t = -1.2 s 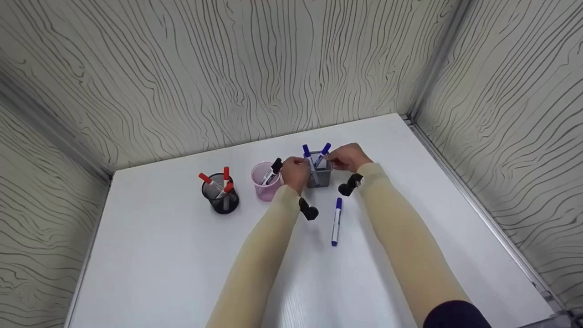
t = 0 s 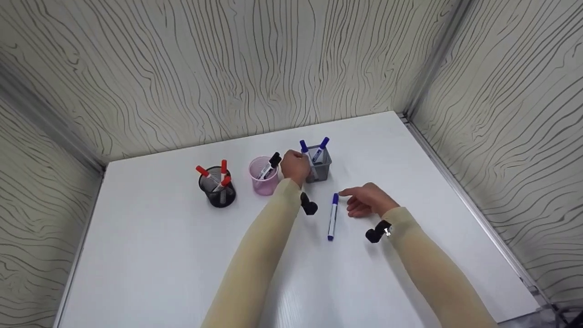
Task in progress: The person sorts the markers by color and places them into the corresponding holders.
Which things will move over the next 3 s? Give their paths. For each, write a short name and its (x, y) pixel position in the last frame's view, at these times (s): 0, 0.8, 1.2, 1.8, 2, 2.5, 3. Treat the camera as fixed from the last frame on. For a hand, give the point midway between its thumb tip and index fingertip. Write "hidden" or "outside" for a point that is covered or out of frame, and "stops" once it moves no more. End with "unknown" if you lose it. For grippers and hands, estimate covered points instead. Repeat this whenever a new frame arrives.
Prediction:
white marker with blue cap: (332, 217) (343, 192) (340, 165) (326, 143) (323, 144) (323, 148) (314, 160)
right hand: (350, 207) (350, 189) (349, 161) (335, 141) (333, 144) (333, 146) (337, 147)

